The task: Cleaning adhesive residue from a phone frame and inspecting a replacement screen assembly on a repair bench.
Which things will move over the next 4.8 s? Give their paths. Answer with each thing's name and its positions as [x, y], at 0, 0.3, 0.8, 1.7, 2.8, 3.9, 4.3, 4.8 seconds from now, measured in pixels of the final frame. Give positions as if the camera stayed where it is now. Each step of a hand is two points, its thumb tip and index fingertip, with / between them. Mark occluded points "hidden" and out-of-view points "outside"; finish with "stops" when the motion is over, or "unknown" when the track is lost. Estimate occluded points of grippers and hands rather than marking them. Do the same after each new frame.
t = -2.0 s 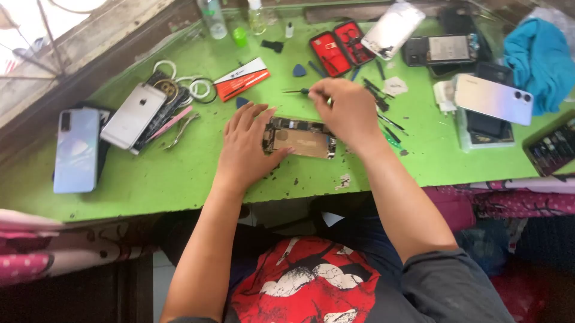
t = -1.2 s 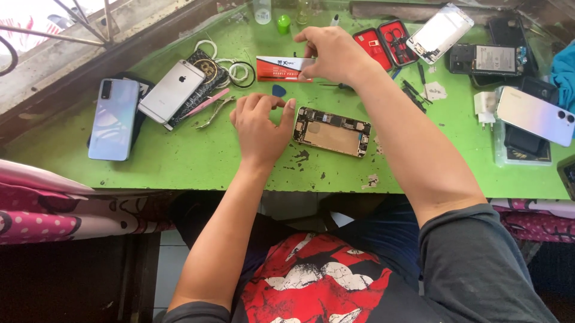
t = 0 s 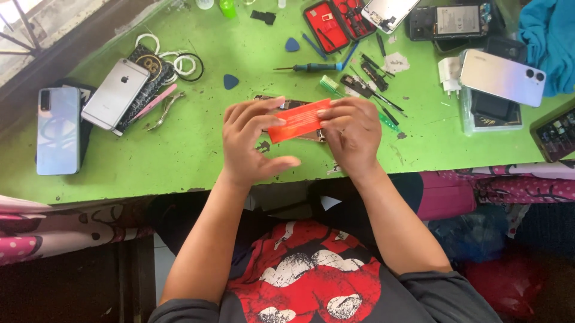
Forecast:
red and white phone battery: [299, 121] [285, 151] [264, 137] [250, 117] [252, 118] [238, 142] [257, 139] [255, 141]
opened gold phone frame: [287, 107] [287, 107] [287, 107] [287, 107] [287, 107] [278, 88] [278, 83] [278, 83]
green toothbrush: [361, 102] [361, 102] [342, 105] [279, 107] [288, 115] [301, 103] [361, 104] [272, 139]
left hand: [303, 166]/[284, 124] [292, 154]/[293, 130] [270, 130]/[261, 118] [251, 108]/[239, 106] [253, 110]/[241, 107] [242, 127]/[244, 117] [256, 130]/[241, 104] [241, 147]/[228, 135]
right hand: [316, 118]/[320, 128] [296, 131]/[296, 130] [351, 108]/[350, 104] [307, 121]/[295, 115] [304, 124]/[302, 121] [291, 111]/[301, 67] [370, 85]/[335, 82] [312, 203]/[292, 105]

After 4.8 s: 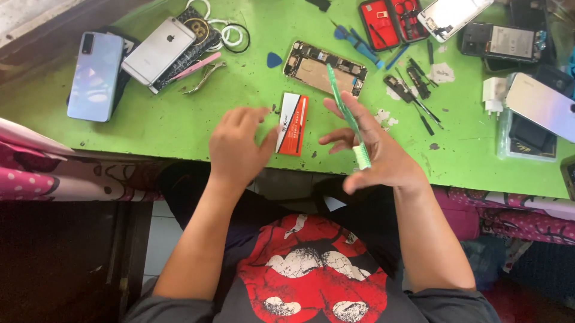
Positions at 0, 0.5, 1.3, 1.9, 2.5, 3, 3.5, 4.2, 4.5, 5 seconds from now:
green toothbrush: [349, 116] [313, 145] [313, 133] [308, 149] [311, 116] [312, 109] [308, 150] [308, 139] [310, 129] [309, 144]
left hand: [280, 127]/[268, 113] [288, 170]/[286, 155] [288, 170]/[290, 154] [289, 170]/[291, 156] [288, 168]/[289, 156] [287, 168]/[290, 156] [290, 170]/[292, 157] [289, 165]/[286, 155] stops
right hand: [348, 194]/[343, 94] [318, 148]/[313, 143] [321, 133]/[322, 137] [319, 149]/[316, 150] [323, 123]/[320, 125] [324, 112]/[320, 116] [320, 146]/[320, 150] [320, 138]/[319, 137] [319, 133]/[320, 135] [321, 143]/[324, 145]

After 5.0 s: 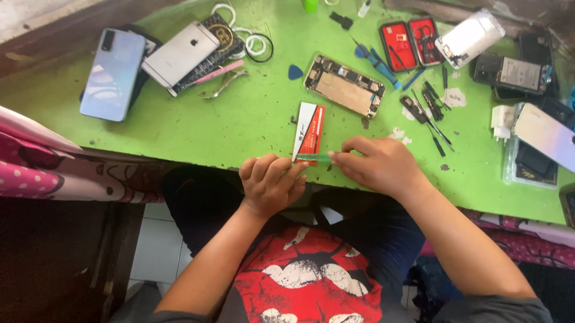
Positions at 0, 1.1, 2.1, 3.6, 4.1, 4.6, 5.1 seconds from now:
green toothbrush: [327, 158] [379, 123] [338, 162] [346, 121] [340, 147] [344, 122] [342, 144]
left hand: [306, 178]/[302, 166] [309, 154]/[307, 136] [316, 191]/[312, 171] stops
right hand: [340, 157]/[342, 160] [381, 128]/[380, 121] [351, 166]/[345, 166] [357, 126]/[358, 130] [355, 155]/[353, 159] [355, 125]/[350, 128] [357, 148]/[352, 149]

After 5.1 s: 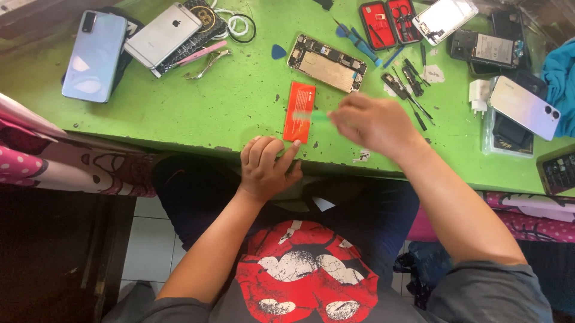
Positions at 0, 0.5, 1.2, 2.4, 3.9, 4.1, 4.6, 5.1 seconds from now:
green toothbrush: [324, 118] [317, 128] [319, 113] [405, 107] [331, 87] [352, 98] [327, 92] [358, 96]
left hand: [303, 162]/[298, 143] [303, 161]/[298, 143] [301, 161]/[299, 145] [352, 145]/[355, 122] [307, 81]/[304, 48] [308, 81]/[306, 48] [313, 82]/[307, 48] [317, 83]/[307, 49]
right hand: [339, 121]/[335, 123] [330, 134]/[325, 136] [330, 122]/[328, 124] [414, 111]/[412, 110] [331, 115]/[329, 98] [355, 120]/[356, 105] [332, 118]/[331, 106] [361, 117]/[360, 107]

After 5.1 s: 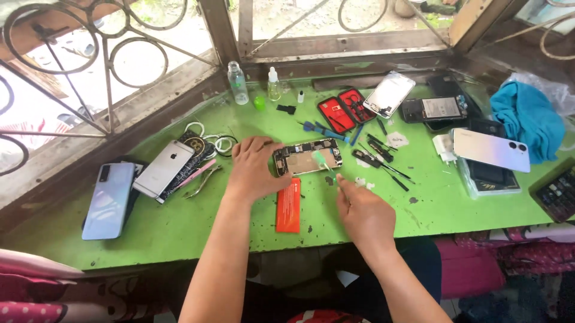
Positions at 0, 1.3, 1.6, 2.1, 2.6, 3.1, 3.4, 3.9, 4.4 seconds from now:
green toothbrush: [333, 175] [324, 177] [338, 173] [326, 176] [316, 180] [320, 179] [319, 180] [329, 169] [327, 174]
right hand: [341, 192]/[338, 184] [334, 197]/[328, 187] [346, 191]/[342, 183] [337, 198]/[332, 188] [332, 202]/[326, 191] [332, 201]/[325, 193] [334, 200]/[326, 189] [339, 189]/[332, 180] [338, 196]/[329, 180]

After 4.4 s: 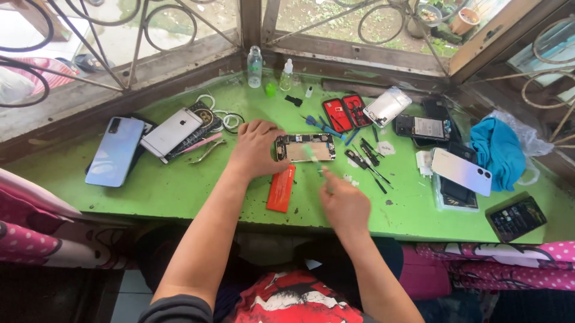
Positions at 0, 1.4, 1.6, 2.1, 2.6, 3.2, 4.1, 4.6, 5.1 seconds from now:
red and white phone battery: [280, 188] [288, 185] [289, 180] [310, 152] [309, 149] [311, 169] [302, 171] stops
opened gold phone frame: [305, 148] [326, 155] stops
green toothbrush: [320, 167] [400, 173] stops
left hand: [289, 162]/[283, 135] [286, 201]/[281, 174] [279, 200]/[286, 181] [290, 150]/[299, 118] [295, 147]/[304, 120] [284, 181]/[278, 138] [282, 183]/[279, 157] [282, 177]/[282, 165] [301, 177]/[295, 162]
right hand: [326, 187]/[322, 172] [398, 182]/[412, 174] [395, 184]/[403, 177] [315, 168]/[321, 153] [324, 160]/[328, 149] [332, 177]/[332, 168] [321, 180]/[321, 170] [319, 180]/[322, 173] [319, 178]/[323, 175]

